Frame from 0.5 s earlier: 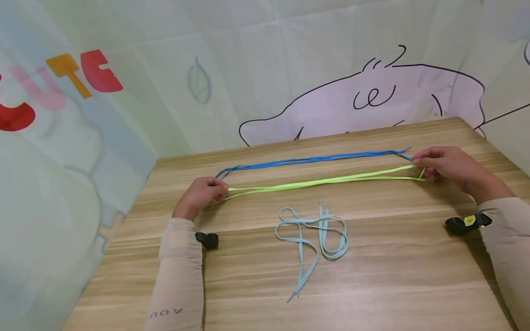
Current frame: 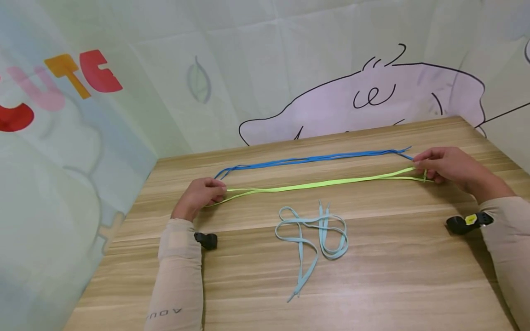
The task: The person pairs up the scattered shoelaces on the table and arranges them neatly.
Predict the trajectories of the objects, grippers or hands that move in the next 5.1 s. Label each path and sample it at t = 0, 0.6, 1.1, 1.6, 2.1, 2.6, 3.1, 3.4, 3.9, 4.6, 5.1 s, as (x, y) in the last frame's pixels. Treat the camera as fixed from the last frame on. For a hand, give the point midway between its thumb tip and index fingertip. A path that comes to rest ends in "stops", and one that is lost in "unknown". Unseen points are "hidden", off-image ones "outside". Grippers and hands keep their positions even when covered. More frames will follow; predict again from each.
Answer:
left hand: (217, 188) (212, 188) (204, 183) (203, 179) (214, 179) (225, 179) (235, 179) (245, 181) (259, 188) (275, 204) (284, 218)
right hand: (400, 163) (402, 166) (406, 168) (405, 169) (409, 166) (397, 161) (385, 163) (377, 166) (350, 180) (330, 206) (330, 219)

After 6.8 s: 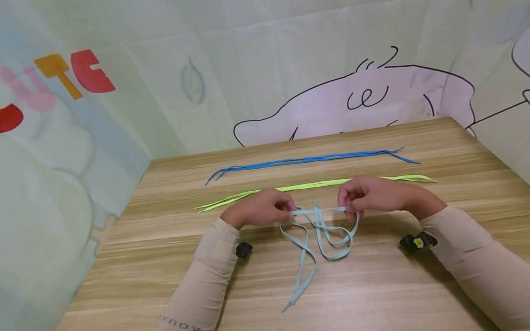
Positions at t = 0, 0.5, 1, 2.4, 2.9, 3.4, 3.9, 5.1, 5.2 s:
light blue shoelace: (314, 211) (311, 197) (308, 180) (309, 170) (312, 187) (317, 188) (322, 199) (322, 216) (323, 216)
left hand: (282, 216) (270, 195) (251, 181) (245, 179) (240, 188) (235, 194) (238, 204) (231, 218) (231, 218)
right hand: (334, 208) (337, 199) (349, 181) (364, 167) (367, 172) (384, 176) (398, 189) (401, 199) (402, 199)

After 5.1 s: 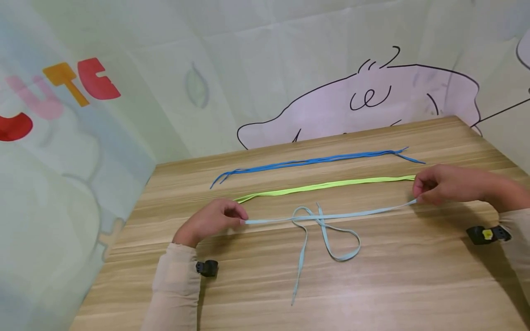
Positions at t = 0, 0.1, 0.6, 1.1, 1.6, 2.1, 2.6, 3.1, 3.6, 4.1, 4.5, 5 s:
light blue shoelace: (328, 226) (328, 226) (328, 226) (328, 226) (328, 226) (328, 226) (328, 226) (329, 228) (333, 234) (335, 241) (338, 245) (335, 229)
left hand: (236, 220) (236, 221) (236, 221) (236, 214) (239, 212) (243, 213) (244, 213) (246, 212) stops
right hand: (406, 199) (407, 199) (406, 198) (397, 188) (366, 196) (343, 221) (340, 231) (338, 238) (342, 240) (342, 245) (343, 241) (336, 225)

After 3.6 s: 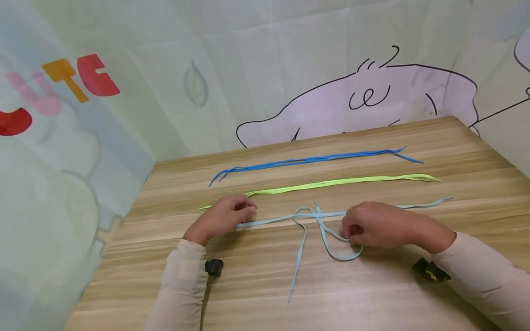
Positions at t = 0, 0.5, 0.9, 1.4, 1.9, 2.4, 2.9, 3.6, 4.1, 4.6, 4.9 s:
light blue shoelace: (331, 233) (333, 239) (336, 243) (333, 226) (336, 218) (329, 211) (316, 213) (316, 216) (322, 201) (319, 200) (317, 201)
left hand: (246, 210) (247, 210) (247, 209) (248, 208) (250, 207) (261, 210) (278, 211) (299, 223) (290, 219) (283, 210) (282, 211)
right hand: (340, 238) (340, 243) (341, 239) (334, 223) (335, 212) (330, 211) (320, 219) (321, 221) (328, 203) (333, 191) (334, 186)

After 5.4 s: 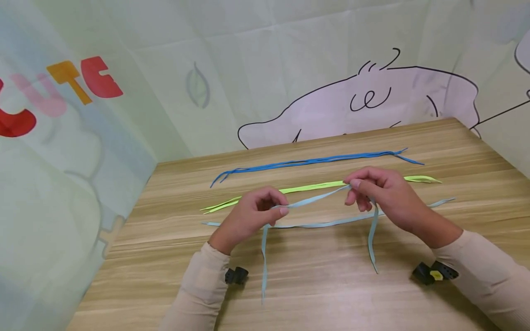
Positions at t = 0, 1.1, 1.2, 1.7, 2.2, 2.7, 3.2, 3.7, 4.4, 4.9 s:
left hand: (278, 208) (258, 196) (256, 196) (250, 194) (250, 198) (250, 202) (245, 196) (244, 199) (244, 206) (237, 208)
right hand: (337, 183) (339, 183) (339, 183) (345, 181) (349, 180) (356, 180) (361, 181) (367, 181) (367, 185) (378, 183)

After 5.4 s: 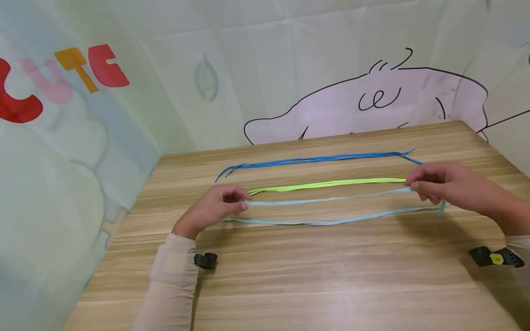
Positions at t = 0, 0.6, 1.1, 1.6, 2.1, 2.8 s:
light blue shoelace: (330, 200) (330, 203) (331, 213) stops
left hand: (240, 203) (236, 205) (232, 209) (228, 217) (227, 220) (229, 212)
right hand: (397, 185) (403, 189) (411, 198) (419, 209) (422, 214) (421, 208)

